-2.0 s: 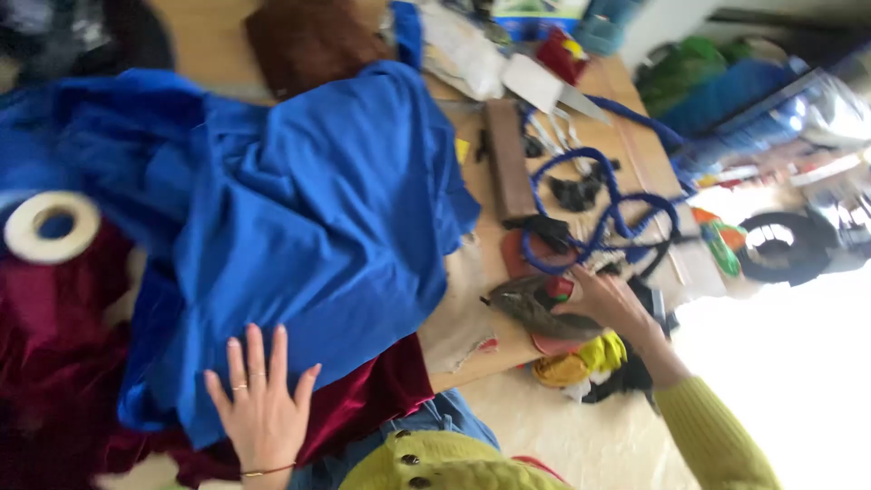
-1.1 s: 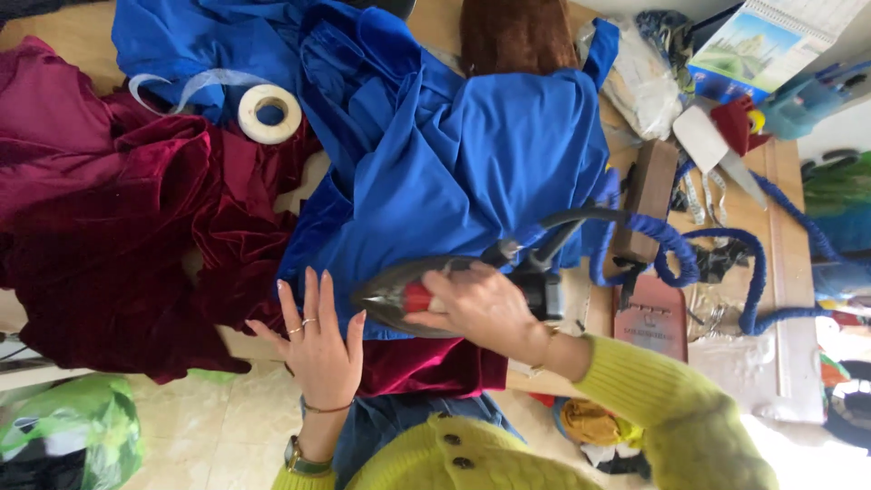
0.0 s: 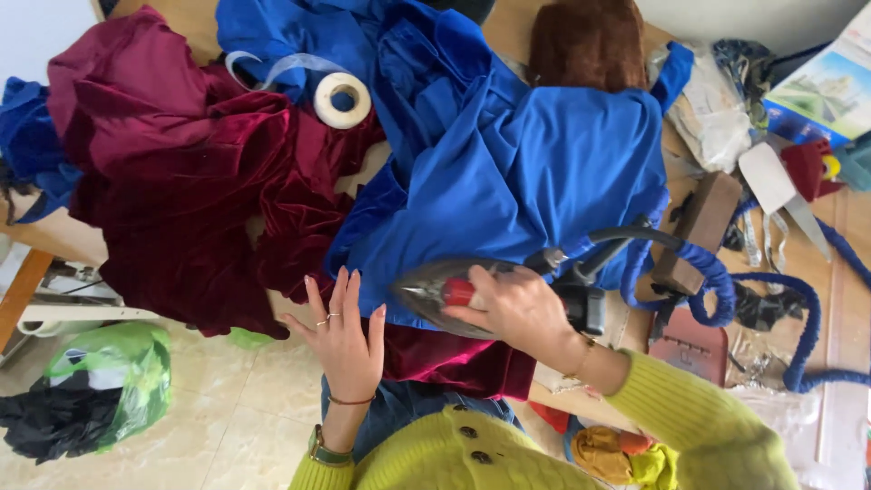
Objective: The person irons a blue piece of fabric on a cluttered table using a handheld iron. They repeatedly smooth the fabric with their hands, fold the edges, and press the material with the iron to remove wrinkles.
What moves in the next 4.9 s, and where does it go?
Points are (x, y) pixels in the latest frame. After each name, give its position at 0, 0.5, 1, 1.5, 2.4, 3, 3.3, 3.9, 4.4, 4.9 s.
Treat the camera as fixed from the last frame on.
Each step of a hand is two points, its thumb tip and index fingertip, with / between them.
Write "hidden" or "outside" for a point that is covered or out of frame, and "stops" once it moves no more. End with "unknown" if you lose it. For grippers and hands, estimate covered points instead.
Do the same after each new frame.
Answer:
steam iron with red handle: (483, 297) (557, 302) (499, 305) (514, 301) (635, 358) (718, 398) (740, 409) stops
large blue velvet garment: (476, 177) (476, 177) (476, 177) (476, 177) (476, 177) (478, 186) (496, 175) (477, 159) (467, 161) (467, 161)
left hand: (383, 305)/(358, 273) (402, 309)/(382, 280) (390, 299)/(381, 276) (392, 306)/(388, 288) (461, 333)/(462, 325) (453, 320)/(455, 317) (506, 264)/(492, 262) (516, 325)/(518, 272) (499, 319)/(498, 270) (421, 306)/(398, 262)
right hand: (447, 315)/(479, 288) (527, 310)/(562, 287) (452, 339)/(488, 306) (469, 324)/(504, 298) (631, 355)/(635, 336) (722, 381)/(721, 375) (578, 335)/(597, 293) (808, 72)/outside (683, 223)/(721, 211) (679, 226)/(717, 215)

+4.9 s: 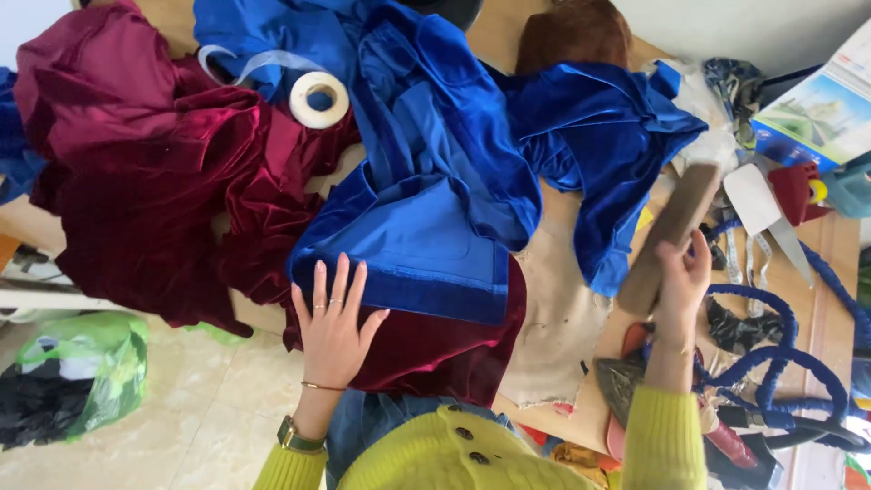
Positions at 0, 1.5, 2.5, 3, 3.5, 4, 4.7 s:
large blue velvet garment: (442, 163) (443, 175) (434, 154) (435, 148) (450, 159) (453, 147) (448, 126)
wooden block: (670, 238) (663, 257) stops
left hand: (387, 311)/(365, 264) (328, 280)/(329, 297) (363, 244)/(358, 242) (393, 260)/(370, 242) (357, 209)/(349, 197) (384, 113)/(382, 110) (489, 147)/(480, 146)
right hand: (658, 242)/(696, 233) (642, 260)/(671, 256) (409, 331)/(433, 267) (514, 266)/(507, 253) (580, 261)/(576, 246) (574, 250)/(568, 233) (483, 218)/(484, 185)

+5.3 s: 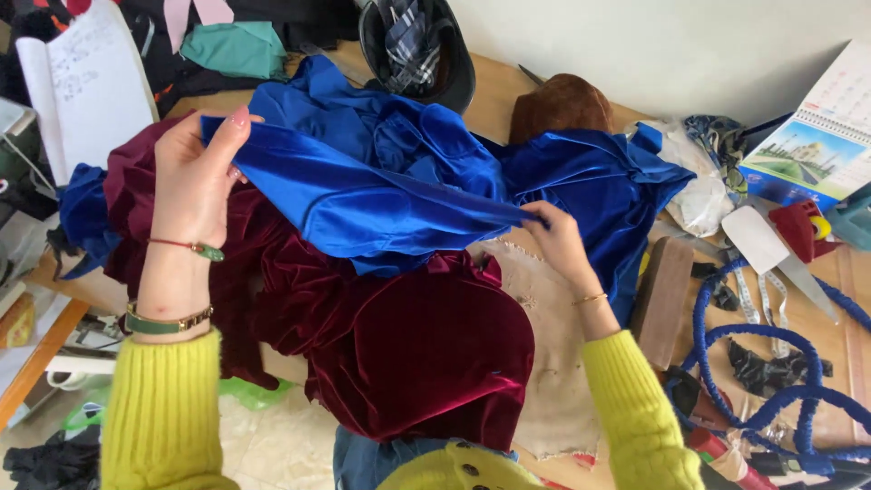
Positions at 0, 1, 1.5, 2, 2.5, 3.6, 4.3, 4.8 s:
large blue velvet garment: (388, 177) (421, 195) (428, 204) (446, 228) (443, 234) (437, 246) (443, 241) (443, 241)
left hand: (245, 111)/(254, 124) (284, 174)/(280, 183) (302, 179)/(301, 188) (331, 321)/(321, 308) (324, 327)/(313, 307) (483, 361)/(479, 311) (484, 386)/(491, 336) (478, 406)/(484, 358)
right hand: (524, 222)/(518, 211) (547, 235)/(555, 228) (562, 233)/(564, 229) (572, 306)/(571, 297) (538, 300)/(553, 285) (501, 333)/(507, 303) (489, 457)/(501, 454) (510, 461)/(517, 450)

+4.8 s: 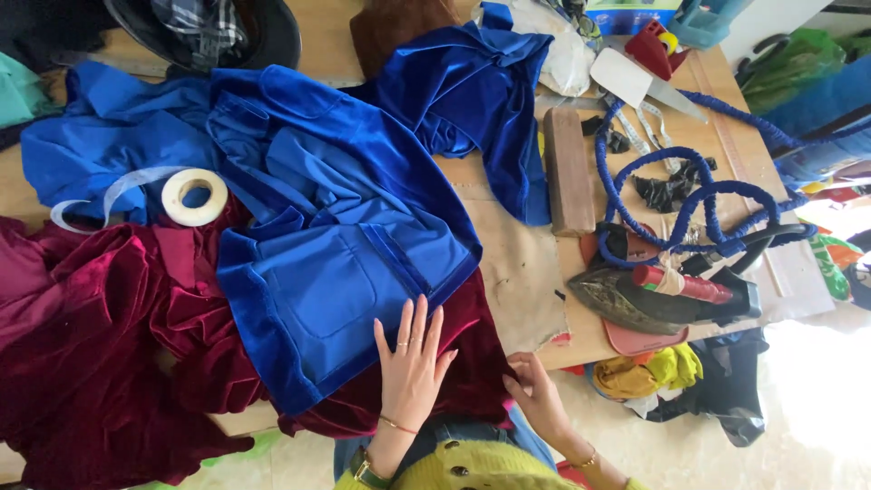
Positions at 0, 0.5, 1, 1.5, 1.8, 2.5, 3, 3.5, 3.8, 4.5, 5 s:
large blue velvet garment: (347, 218) (346, 210) (365, 203) (364, 175) (360, 196) (342, 200) stops
small blue fabric scrap: (495, 18) (495, 18) (495, 18) (495, 18) (495, 18) (495, 18) (535, 38) (678, 32) (691, 152) (537, 351) (513, 376)
left hand: (456, 351)/(441, 307) (459, 368)/(453, 330) (496, 275)/(532, 216) (499, 140)/(484, 137) (518, 218)/(526, 161) (466, 303)/(419, 270) (462, 301)/(423, 259) (465, 298)/(426, 258) (479, 284)/(467, 251) (499, 388)/(509, 353) (501, 396)/(484, 374)
right hand: (506, 378)/(507, 365) (506, 209)/(518, 197) (500, 273)/(491, 266) (604, 212)/(612, 195) (594, 177)/(606, 145) (472, 51)/(473, 47) (591, 6)/(571, 10) (719, 26)/outside (700, 75)/(698, 77) (591, 285)/(590, 298) (552, 357)/(544, 347)

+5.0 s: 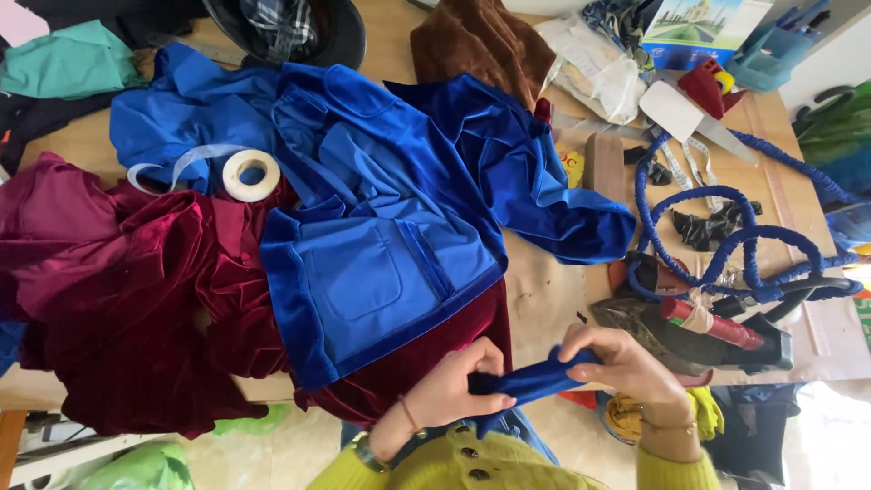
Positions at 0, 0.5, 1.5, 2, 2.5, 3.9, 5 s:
steam iron with red handle: (691, 332) (691, 332) (691, 332) (691, 332) (691, 332) (439, 258) (451, 277)
small blue fabric scrap: (528, 384) (491, 377) (536, 292) (473, 269) (474, 344) stops
left hand: (513, 403)/(498, 378) (446, 236)/(444, 233) (441, 291)/(440, 283) (395, 245)/(399, 249) (480, 329)/(465, 273) (433, 360)/(397, 316) (428, 347)/(391, 310)
right hand: (569, 373)/(562, 362) (559, 409)/(543, 396) (623, 289)/(617, 277) (559, 381)/(520, 347) (637, 331)/(662, 290) (418, 226)/(447, 216) (436, 258)/(468, 241)

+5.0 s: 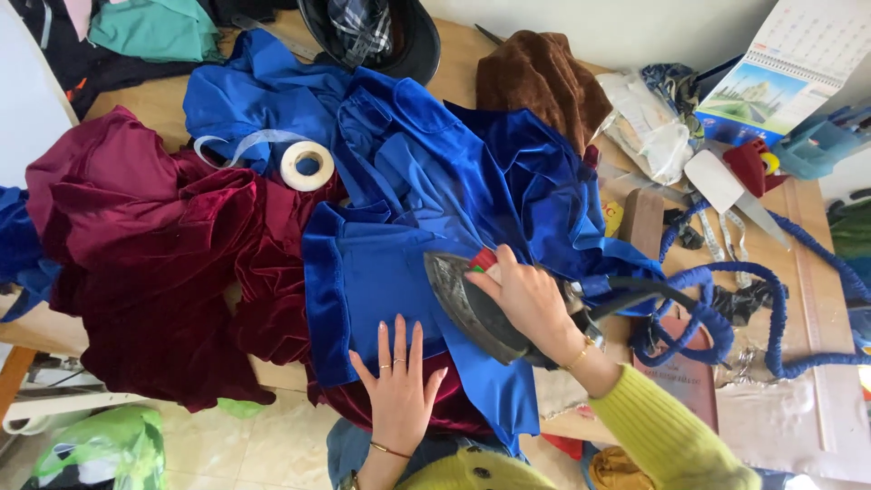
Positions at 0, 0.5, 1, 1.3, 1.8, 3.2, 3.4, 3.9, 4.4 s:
steam iron with red handle: (493, 305) (517, 338) (509, 341) (507, 314) (497, 302) (745, 424) stops
wooden block: (642, 225) (642, 225) (642, 225) (642, 225) (642, 225) (642, 225) (642, 225) (643, 224) (607, 237)
small blue fabric scrap: (487, 374) (487, 374) (487, 374) (487, 374) (487, 374) (601, 182) (604, 111) (561, 143) (561, 143)
left hand: (447, 367)/(419, 324) (424, 385)/(390, 344) (428, 385)/(388, 344) (436, 391)/(397, 351) (457, 400)/(488, 378) (611, 166)/(619, 155) (598, 220)/(597, 172) (497, 327)/(471, 289) (461, 351)/(434, 312)
right hand: (472, 282)/(505, 271) (507, 362)/(523, 333) (494, 367)/(516, 335) (482, 306)/(501, 270) (465, 273)/(493, 257) (730, 392)/(731, 388) (704, 334)/(713, 306) (625, 224)/(654, 207) (582, 242)/(592, 193)

